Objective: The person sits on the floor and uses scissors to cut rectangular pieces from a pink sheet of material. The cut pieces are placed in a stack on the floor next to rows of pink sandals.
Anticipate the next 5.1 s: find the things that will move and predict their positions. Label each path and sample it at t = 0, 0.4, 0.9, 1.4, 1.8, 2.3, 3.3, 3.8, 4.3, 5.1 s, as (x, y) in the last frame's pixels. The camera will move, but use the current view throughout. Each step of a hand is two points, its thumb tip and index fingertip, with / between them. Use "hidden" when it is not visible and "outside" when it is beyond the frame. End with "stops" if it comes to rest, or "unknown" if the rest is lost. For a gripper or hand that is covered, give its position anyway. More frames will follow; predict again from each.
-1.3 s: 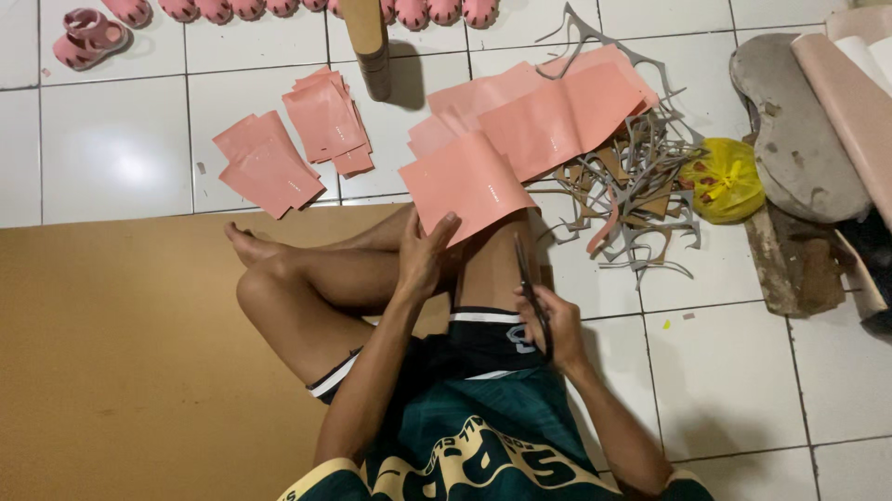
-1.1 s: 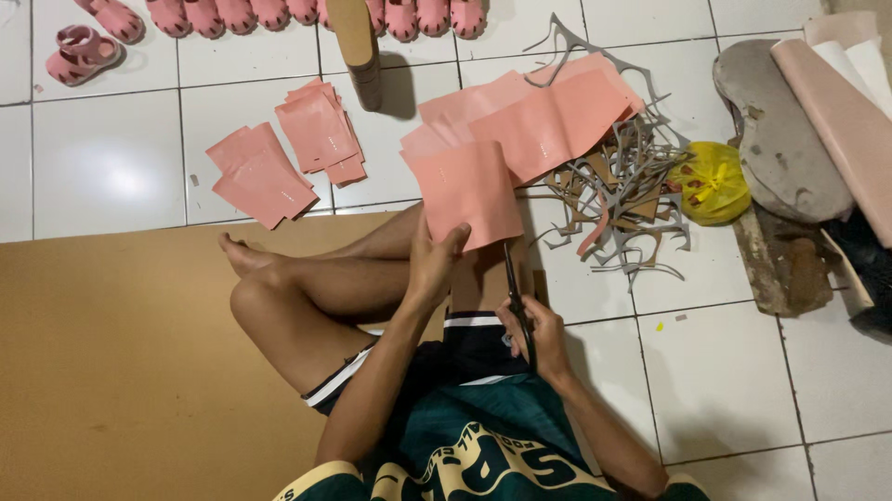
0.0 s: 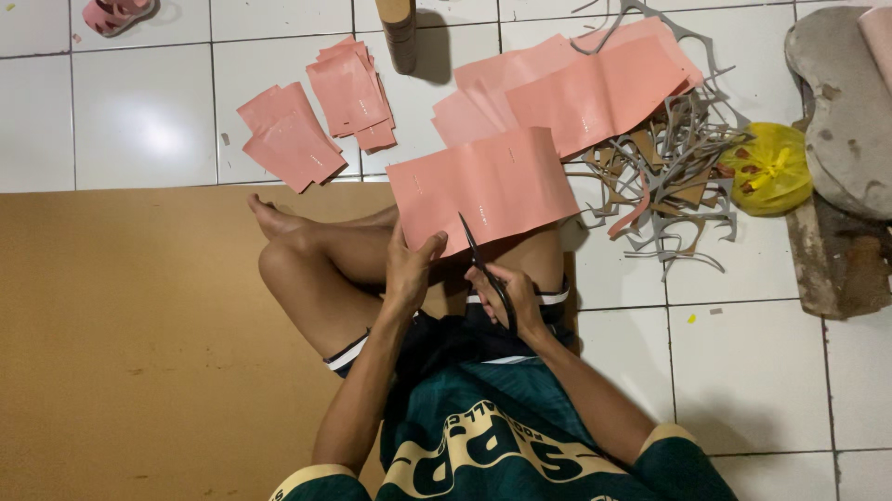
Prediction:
black-handled scissors: (484, 271) (481, 257) (474, 244) (467, 234) (458, 222) (506, 208) (512, 201) (510, 199) (515, 201) (515, 297)
small pink rectangular piece: hidden hidden hidden hidden hidden (326, 170) (361, 128) (275, 135) (291, 150) (291, 150)
left hand: (442, 234)/(431, 213) (442, 226)/(432, 211) (435, 223)/(427, 211) (430, 215)/(425, 208) (429, 225)/(424, 216) (310, 185)/(306, 180) (359, 154)/(346, 138) (282, 139)/(261, 146) (440, 205)/(450, 201) (478, 224)/(471, 222)
right hand: (469, 271)/(472, 288) (470, 256)/(473, 277) (458, 243)/(470, 271) (452, 234)/(461, 258) (444, 224)/(458, 249) (515, 192)/(487, 209) (517, 191)/(492, 202) (509, 191)/(488, 201) (519, 196)/(495, 202) (517, 298)/(496, 306)

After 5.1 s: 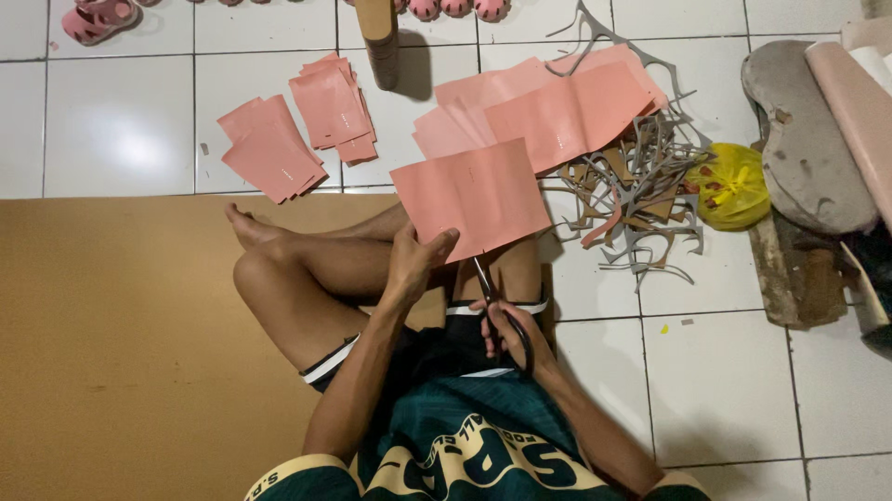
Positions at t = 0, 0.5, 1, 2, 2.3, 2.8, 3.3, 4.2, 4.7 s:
black-handled scissors: (492, 303) (487, 292) (482, 277) (472, 254) (468, 247) (471, 227) (471, 229) (491, 236) (522, 255)
small pink rectangular piece: hidden hidden hidden hidden (420, 229) (402, 229) (420, 246) (375, 237) (309, 99)
left hand: (455, 231)/(448, 229) (451, 235)/(445, 232) (448, 230)/(445, 227) (438, 227)/(436, 228) (436, 228)/(434, 227) (396, 222)/(417, 223) (428, 238)/(421, 229) (369, 222)/(368, 217) (316, 95)/(301, 91)
right hand: (493, 304)/(474, 313) (474, 292)/(470, 302) (468, 275)/(464, 292) (457, 255)/(466, 276) (454, 249)/(463, 269) (440, 238)/(450, 227) (435, 245)/(450, 234) (463, 247)/(468, 224) (489, 269)/(497, 246)

